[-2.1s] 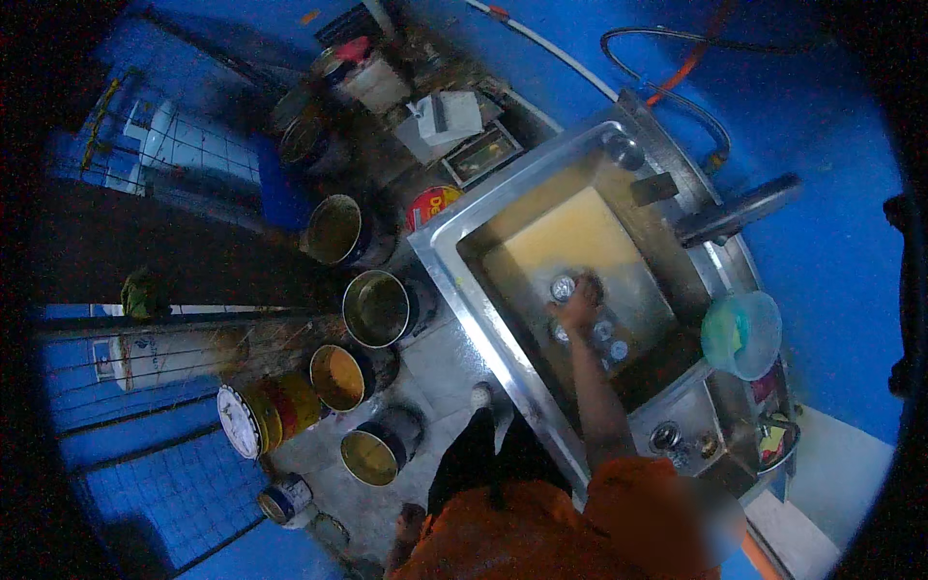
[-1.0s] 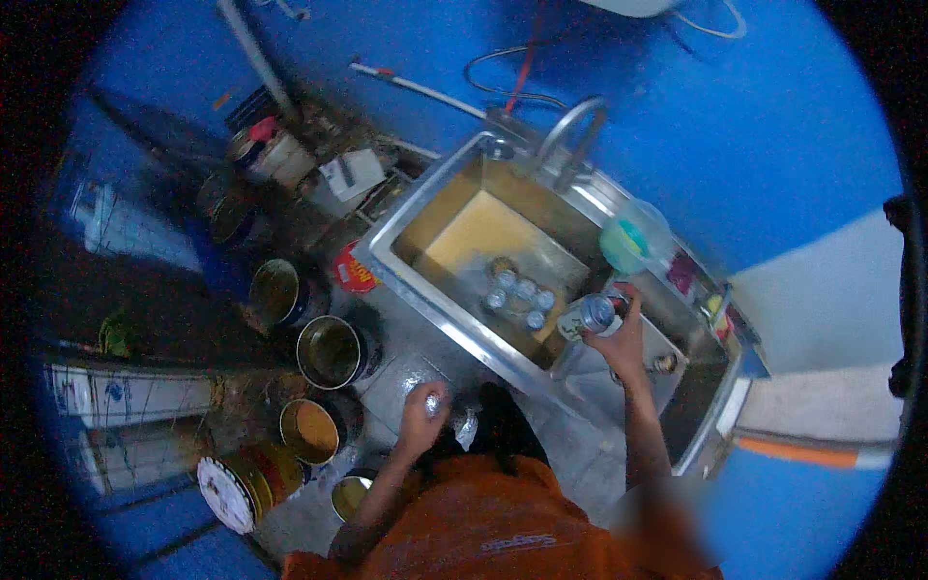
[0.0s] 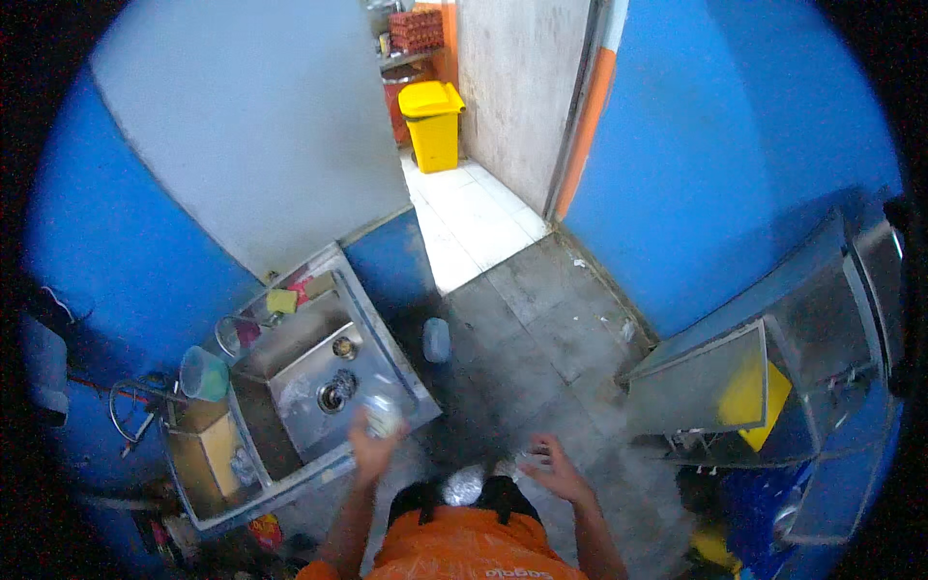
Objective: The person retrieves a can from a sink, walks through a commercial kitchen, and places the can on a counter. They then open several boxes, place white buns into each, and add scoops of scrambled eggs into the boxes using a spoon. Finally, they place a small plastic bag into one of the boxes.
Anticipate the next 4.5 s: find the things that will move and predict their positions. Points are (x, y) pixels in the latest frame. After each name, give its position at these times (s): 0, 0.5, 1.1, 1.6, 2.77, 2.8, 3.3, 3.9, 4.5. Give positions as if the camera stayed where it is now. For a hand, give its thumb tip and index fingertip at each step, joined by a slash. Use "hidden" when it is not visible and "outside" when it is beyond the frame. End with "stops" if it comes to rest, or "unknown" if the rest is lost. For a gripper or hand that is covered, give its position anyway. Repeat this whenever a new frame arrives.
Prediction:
silver drink can: (381, 416) (506, 249) (583, 14) (441, 7) (310, 30) (311, 31) (279, 40) (250, 52) (224, 72)
left hand: (411, 433)/(391, 417) (507, 264)/(472, 226) (453, 233)/(436, 230) (439, 248)/(438, 264) (298, 156)/(298, 167) (293, 151)/(292, 161) (271, 50)/(268, 49) (254, 52)/(247, 51) (226, 70)/(221, 72)
right hand: (520, 468)/(535, 431) (493, 261)/(503, 230) (560, 29)/(579, 18) (440, 0)/outside (310, 28)/(311, 32) (310, 28)/(311, 32) (283, 35)/(275, 43) (251, 50)/(249, 56) (224, 72)/(223, 77)

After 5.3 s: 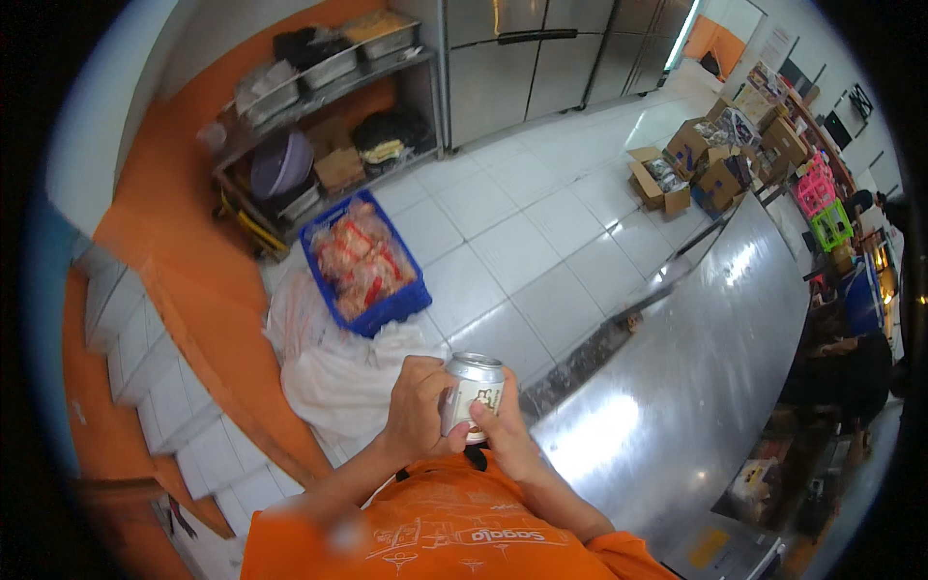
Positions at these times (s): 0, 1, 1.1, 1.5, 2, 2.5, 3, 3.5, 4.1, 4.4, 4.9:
silver drink can: (473, 396) (543, 70) (559, 65) (605, 43) (648, 36) (684, 43) (705, 43) (719, 49) (732, 57) (745, 71) (764, 85)
left hand: (472, 417)/(451, 378) (540, 64)/(541, 56) (557, 58)/(560, 52) (605, 38)/(606, 36) (648, 31)/(646, 29) (684, 38)/(682, 37) (702, 38)/(704, 37) (717, 44)/(718, 43) (729, 55)/(730, 53) (740, 63)/(742, 62) (763, 80)/(764, 80)
right hand: (467, 398)/(480, 361) (544, 69)/(547, 81) (562, 62)/(563, 74) (607, 41)/(604, 51) (650, 35)/(650, 43) (685, 40)/(684, 48) (705, 42)/(705, 47) (719, 47)/(718, 51) (732, 57)/(731, 61) (746, 69)/(746, 73) (766, 85)/(766, 88)

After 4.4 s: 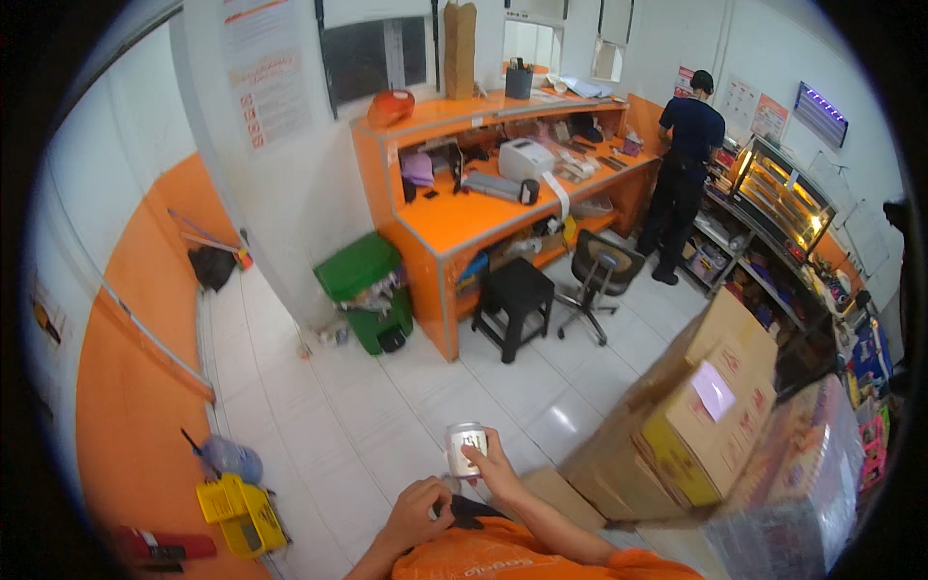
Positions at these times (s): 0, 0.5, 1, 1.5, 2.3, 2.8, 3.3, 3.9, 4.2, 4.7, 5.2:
silver drink can: (467, 449) (510, 303) (680, 291) (700, 229) (749, 224) (731, 211) (722, 200) stops
left hand: (451, 503)/(444, 491) (493, 306)/(493, 302) (598, 272)/(593, 272) (696, 248)/(691, 247) (748, 230)/(747, 228) (732, 218)/(725, 208) (721, 207)/(714, 199) (773, 298)/(758, 299) (780, 314)/(762, 314) (779, 323)/(770, 320) (771, 300)/(766, 301)
right hand: (461, 448)/(469, 437) (516, 304)/(514, 307) (688, 297)/(684, 305) (697, 235)/(704, 237) (727, 289)/(726, 296) (752, 267)/(751, 272) (765, 276)/(765, 279) (783, 305)/(782, 307) (777, 296)/(776, 295) (776, 286)/(778, 280) (776, 276)/(779, 272)

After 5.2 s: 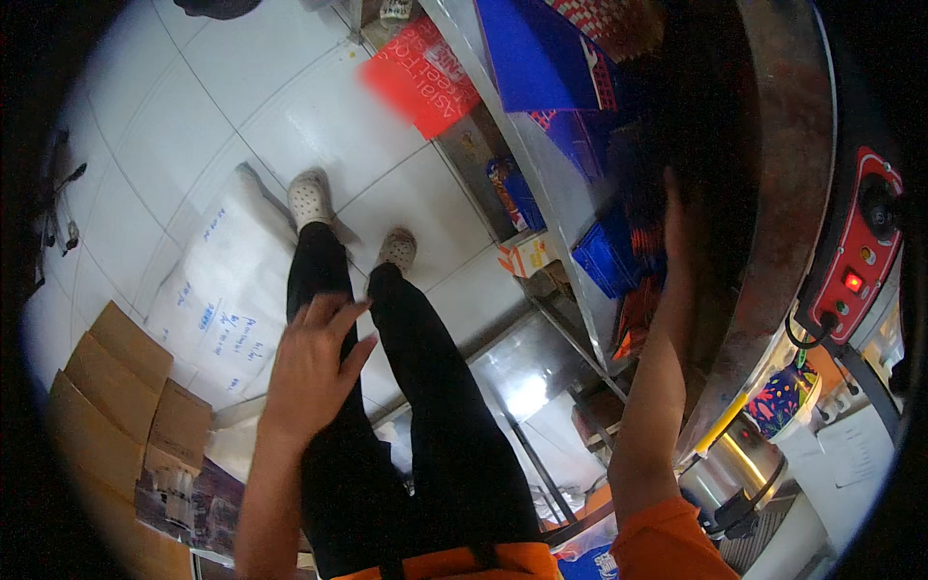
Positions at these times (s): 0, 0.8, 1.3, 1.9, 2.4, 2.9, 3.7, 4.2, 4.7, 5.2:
navy and orange takeaway box: hidden (601, 206) (616, 225) (587, 202) (425, 220) (341, 252) (292, 408) outside hidden hidden
navy and orange takeaway box: hidden hidden hidden hidden (491, 301) (367, 323) (332, 438) (346, 502) outside outside
flat navy and orange printed carton: hidden hidden hidden hidden hidden hidden (578, 239) (564, 411) (789, 365) (781, 364)
left hand: (368, 344)/(360, 309) (599, 209)/(598, 193) (627, 199)/(607, 183) (539, 208)/(525, 196) (347, 312)/(370, 269) (337, 371)/(311, 341) (301, 474)/(269, 446) (299, 564)/(235, 535) unknown
right hand: (667, 173)/(697, 169) (618, 267)/(631, 239) (620, 272)/(635, 239) (671, 211)/(696, 194) (520, 340)/(531, 301) (610, 278)/(627, 230) (643, 240)/(652, 234) (554, 415)/(559, 406) (750, 379)/(784, 370) outside/(799, 546)

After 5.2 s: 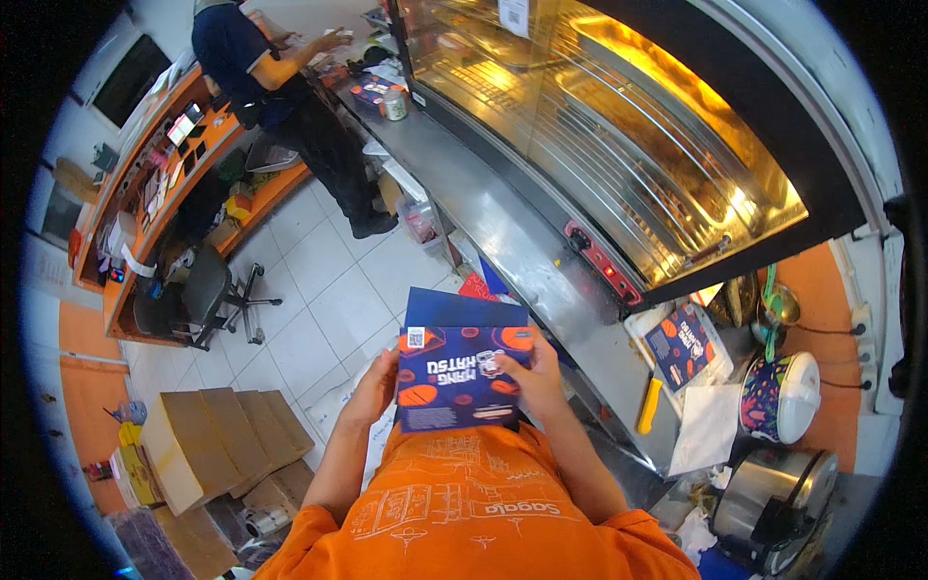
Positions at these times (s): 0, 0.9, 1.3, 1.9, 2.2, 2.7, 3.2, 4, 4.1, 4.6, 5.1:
navy and orange takeaway box: (465, 312) (430, 178) (434, 150) (411, 98) (400, 105) (386, 128) (451, 157) (434, 130) stops
navy and orange takeaway box: (464, 377) (403, 259) (366, 178) (397, 173) (403, 169) (402, 180) (401, 188) (446, 184) (438, 179) (418, 200) (424, 197)
left hand: (400, 353)/(421, 347) (409, 210)/(412, 158) (417, 179)/(430, 154) (427, 122)/(424, 94) (416, 125)/(418, 105) (398, 139)/(406, 133) (426, 160)/(426, 160) (418, 133)/(409, 124) (405, 134)/(420, 140) (414, 171)/(439, 169) (442, 166)/(461, 136)
right hand: (492, 358)/(507, 330) (464, 234)/(467, 234) (395, 179)/(401, 169) (432, 167)/(442, 159) (437, 162)/(438, 160) (438, 153)/(439, 157) (422, 166)/(425, 163) (470, 174)/(471, 177) (473, 177)/(471, 177) (477, 182)/(477, 184) (476, 184)/(485, 190)

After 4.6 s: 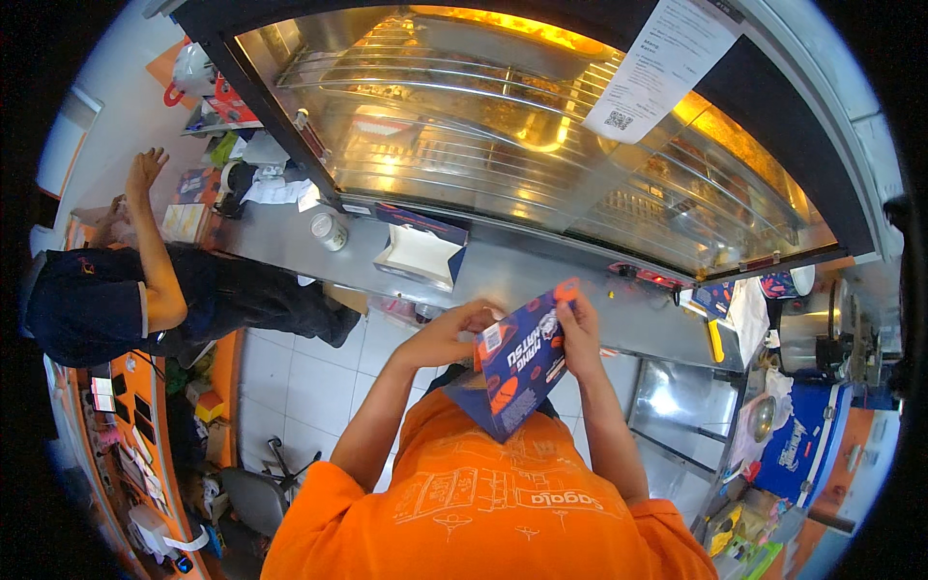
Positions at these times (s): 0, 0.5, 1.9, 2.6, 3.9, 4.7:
navy and orange takeaway box: (515, 362) (534, 364) (523, 268) stops
flat navy and orange printed carton: (528, 357) (528, 357) (528, 357) (528, 357) (566, 410) (512, 421)
flat navy and orange printed carton: (548, 356) (548, 356) (548, 356) (548, 356) (594, 414) hidden
left hand: (492, 341)/(504, 313) (526, 320)/(538, 282) (485, 306)/(490, 294) (524, 405)/(527, 401) (578, 408)/(584, 398) (513, 407)/(517, 393)
right hand: (554, 302)/(542, 296) (565, 311)/(557, 300) (565, 316)/(565, 304) (547, 421)/(549, 419) (582, 439)/(586, 439) (583, 353)/(582, 353)

